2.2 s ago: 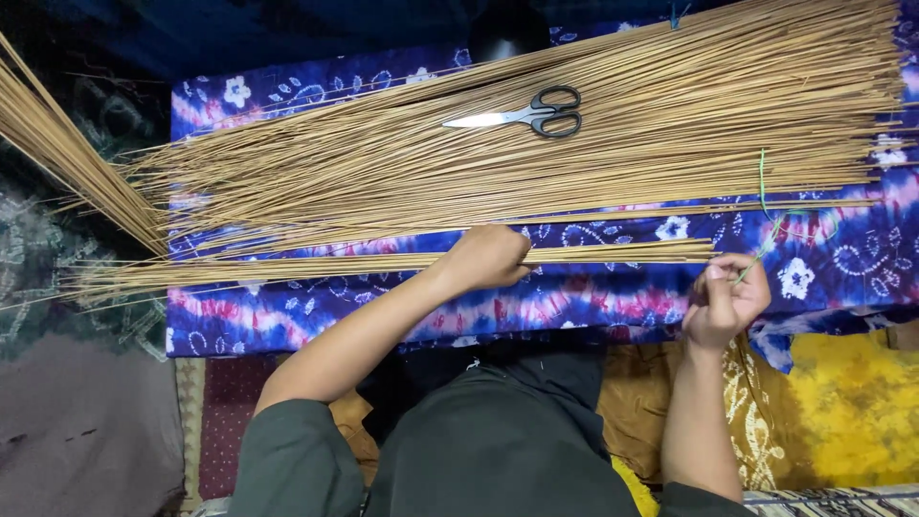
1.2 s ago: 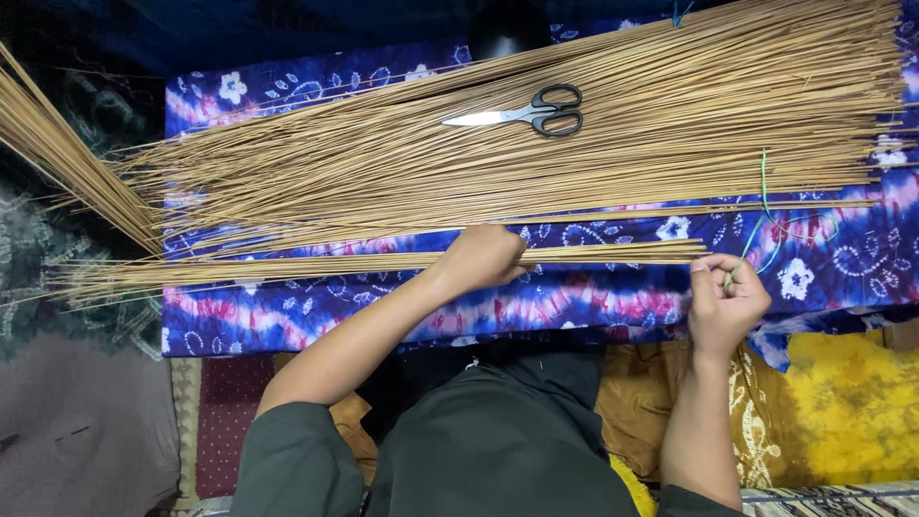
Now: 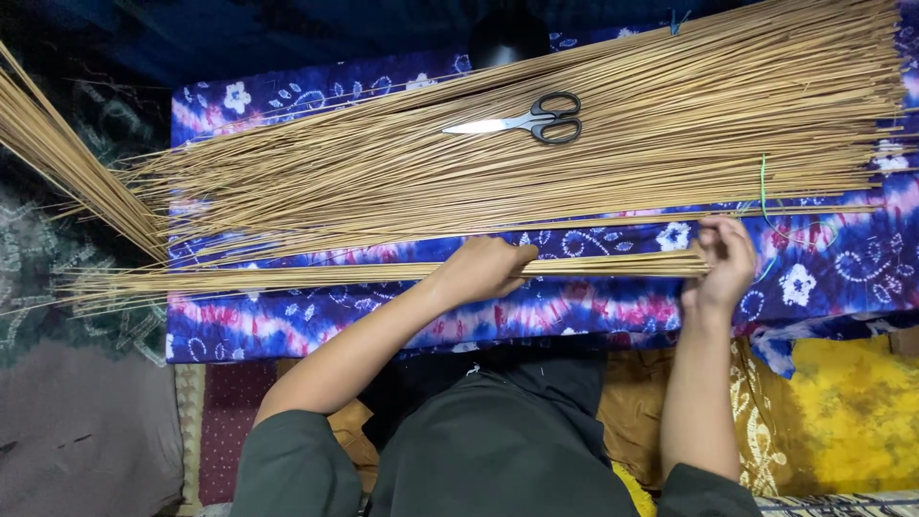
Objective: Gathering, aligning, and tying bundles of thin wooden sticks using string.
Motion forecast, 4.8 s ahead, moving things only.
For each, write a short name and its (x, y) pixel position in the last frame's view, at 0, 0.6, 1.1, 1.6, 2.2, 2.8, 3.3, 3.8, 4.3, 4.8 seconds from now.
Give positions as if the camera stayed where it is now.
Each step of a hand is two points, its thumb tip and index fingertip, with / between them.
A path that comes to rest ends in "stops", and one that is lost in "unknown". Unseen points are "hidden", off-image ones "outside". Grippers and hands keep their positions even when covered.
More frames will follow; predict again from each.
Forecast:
small bundle of thin wooden sticks: (391, 273) (370, 276) (376, 263) (372, 252) (369, 250) (369, 260) (381, 283) (382, 263) (377, 278) (391, 275)
green string: (765, 237) (723, 221) (718, 238) (636, 246) (623, 251) (606, 267) (604, 252) (563, 225) (563, 264) (567, 267)
left hand: (517, 281)/(522, 265) (535, 284)/(534, 269) (544, 269)/(532, 259) (552, 230)/(543, 227) (551, 231)/(575, 205) (552, 244)/(564, 217) (553, 297)/(575, 280) (539, 239)/(529, 233) (550, 270)/(552, 254) (551, 283)/(549, 264)
right hand: (726, 225)/(712, 222) (669, 211)/(650, 219) (670, 220)/(646, 215) (569, 226)/(558, 203) (575, 225)/(570, 242) (633, 279)/(626, 274) (620, 232)/(606, 236) (565, 255)/(556, 255) (604, 243)/(600, 251) (557, 231)/(547, 232)

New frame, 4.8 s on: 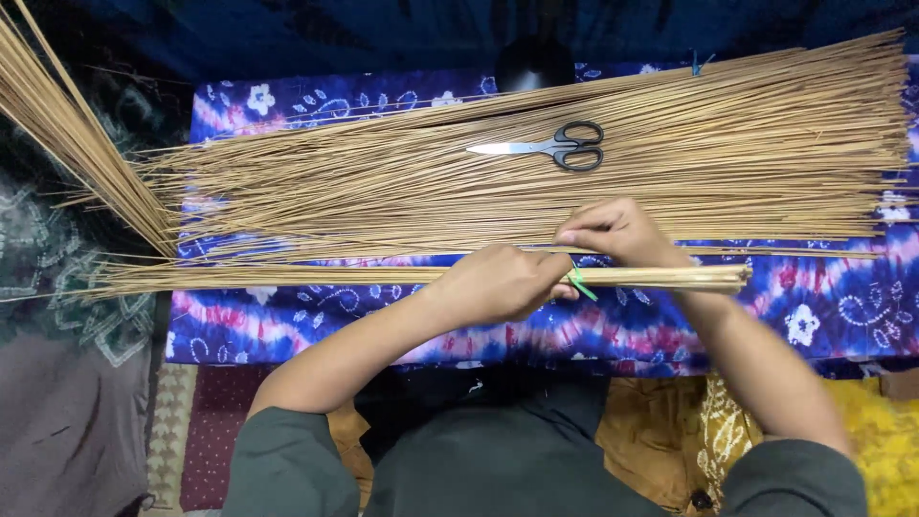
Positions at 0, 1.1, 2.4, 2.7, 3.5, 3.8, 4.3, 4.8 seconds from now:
small bundle of thin wooden sticks: (402, 276) (399, 267) (379, 267) (392, 271) (383, 251) (372, 261) (386, 269) (387, 264)
green string: (576, 277) (572, 265) (559, 258) (566, 266) (560, 234) (558, 254) (568, 263) (569, 255)
left hand: (562, 293)/(560, 273) (561, 275)/(549, 261) (545, 267)/(538, 254) (555, 277)/(549, 257) (539, 244)/(544, 224) (538, 256)/(548, 240) (550, 272)/(555, 250) (548, 264)/(558, 235)
right hand: (566, 241)/(556, 242) (591, 245)/(602, 244) (604, 260)/(592, 255) (589, 241)/(584, 239) (553, 269)/(547, 269) (582, 276)/(571, 271) (592, 239)/(579, 240) (560, 244)/(549, 247)

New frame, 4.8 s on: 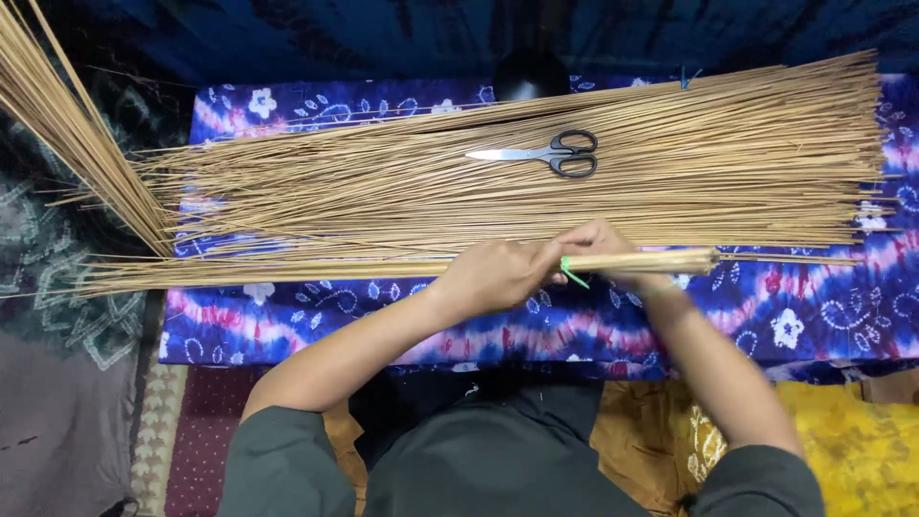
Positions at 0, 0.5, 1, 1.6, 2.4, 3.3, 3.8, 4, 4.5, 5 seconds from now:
small bundle of thin wooden sticks: (391, 269) (379, 265) (385, 273) (378, 261) (396, 276) (358, 264) (348, 271) stops
green string: (567, 267) (565, 267) (562, 274) (552, 258) (566, 282) (547, 257) (545, 261) (544, 259) (541, 262) (552, 258)
left hand: (548, 274)/(558, 247) (545, 268)/(552, 253) (543, 283)/(551, 264) (531, 261)/(542, 244) (551, 291)/(555, 274) (542, 261)/(535, 264) (538, 264)/(542, 266) (541, 258)/(551, 257) (543, 256)/(553, 253) (542, 256)/(546, 247)
right hand: (558, 256)/(546, 259) (602, 279)/(589, 274) (589, 240)/(573, 244) (549, 290)/(542, 291) (585, 253)/(569, 258) (549, 274)/(547, 276) (554, 269)/(546, 272) (554, 268)/(545, 270) (548, 266)/(550, 263) (556, 258)/(561, 248)

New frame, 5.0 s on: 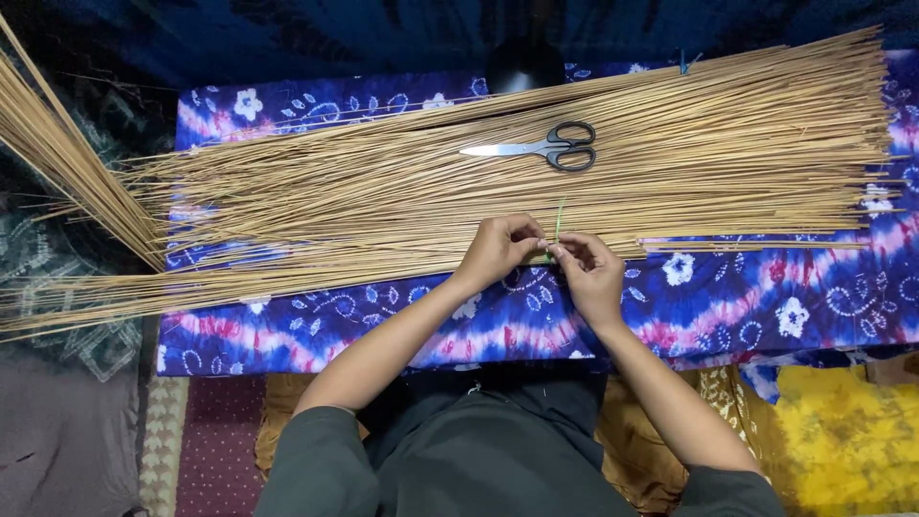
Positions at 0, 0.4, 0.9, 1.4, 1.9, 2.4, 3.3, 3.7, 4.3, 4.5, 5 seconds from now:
left hand: (543, 247)/(546, 239) (544, 245)/(551, 241) (546, 246)/(537, 233) (545, 248)/(537, 226) (535, 237)/(540, 210) (539, 217)/(541, 216) (542, 247)/(547, 236) (539, 247)/(544, 241) (541, 236)/(537, 232) (538, 226)/(535, 224) (534, 222)/(543, 218)
right hand: (556, 249)/(561, 238) (555, 242)/(557, 235) (559, 237)/(558, 232) (554, 244)/(547, 238) (556, 240)/(553, 239) (552, 242)/(552, 242) (549, 243)/(549, 246) (548, 244)/(548, 245) (552, 245)/(551, 245) (550, 257)/(550, 258) (547, 282)/(548, 282)

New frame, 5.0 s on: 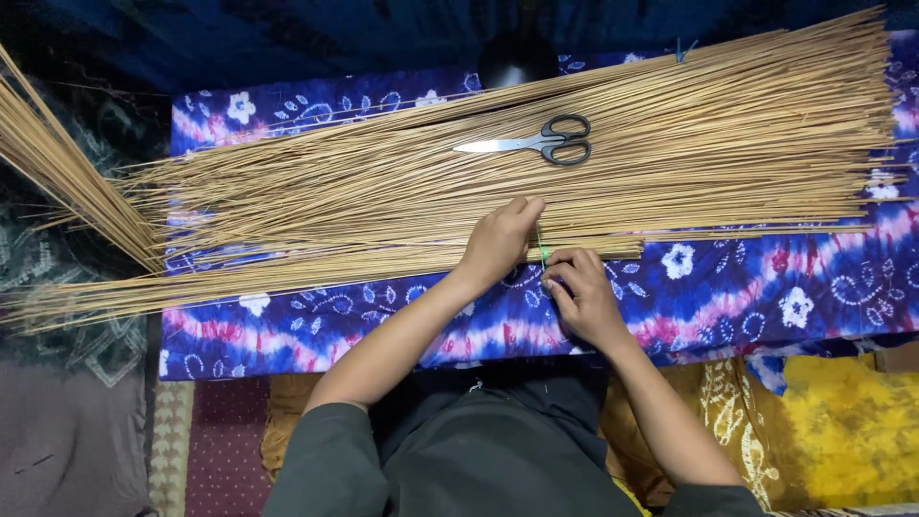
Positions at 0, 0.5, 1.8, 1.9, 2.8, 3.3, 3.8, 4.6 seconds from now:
left hand: (528, 221)/(536, 217) (547, 212)/(549, 212) (543, 209)/(537, 212) (543, 209)/(537, 212) (543, 210)/(538, 212) stops
right hand: (543, 281)/(543, 281) (540, 283)/(540, 283) (549, 284)/(549, 274) (551, 283)/(551, 271) (545, 271)/(544, 271) (537, 259)/(537, 260) (538, 255)/(538, 256) (544, 247)/(543, 246)

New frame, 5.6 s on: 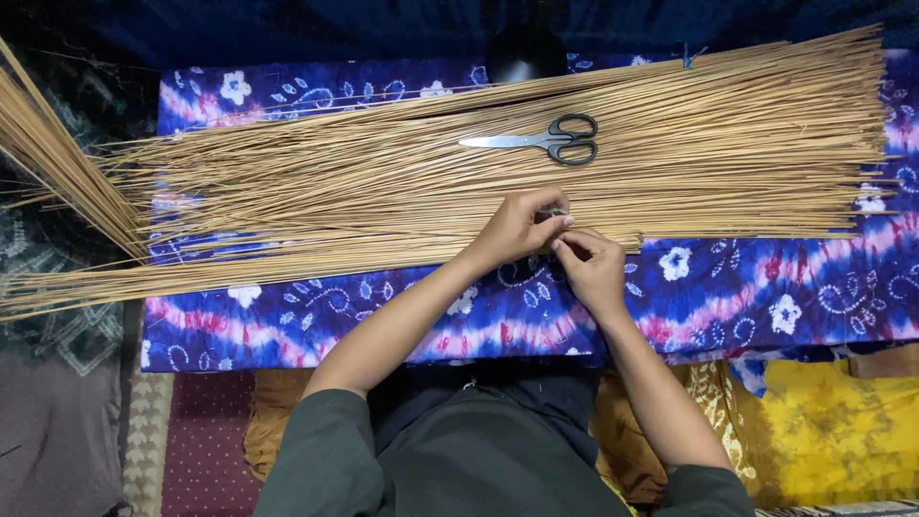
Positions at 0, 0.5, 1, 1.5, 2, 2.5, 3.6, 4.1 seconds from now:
left hand: (568, 224)/(565, 210) (544, 244)/(549, 233) stops
right hand: (555, 245)/(553, 240) (558, 240)/(564, 232) (557, 238)/(579, 242) (555, 242)/(557, 238) stops

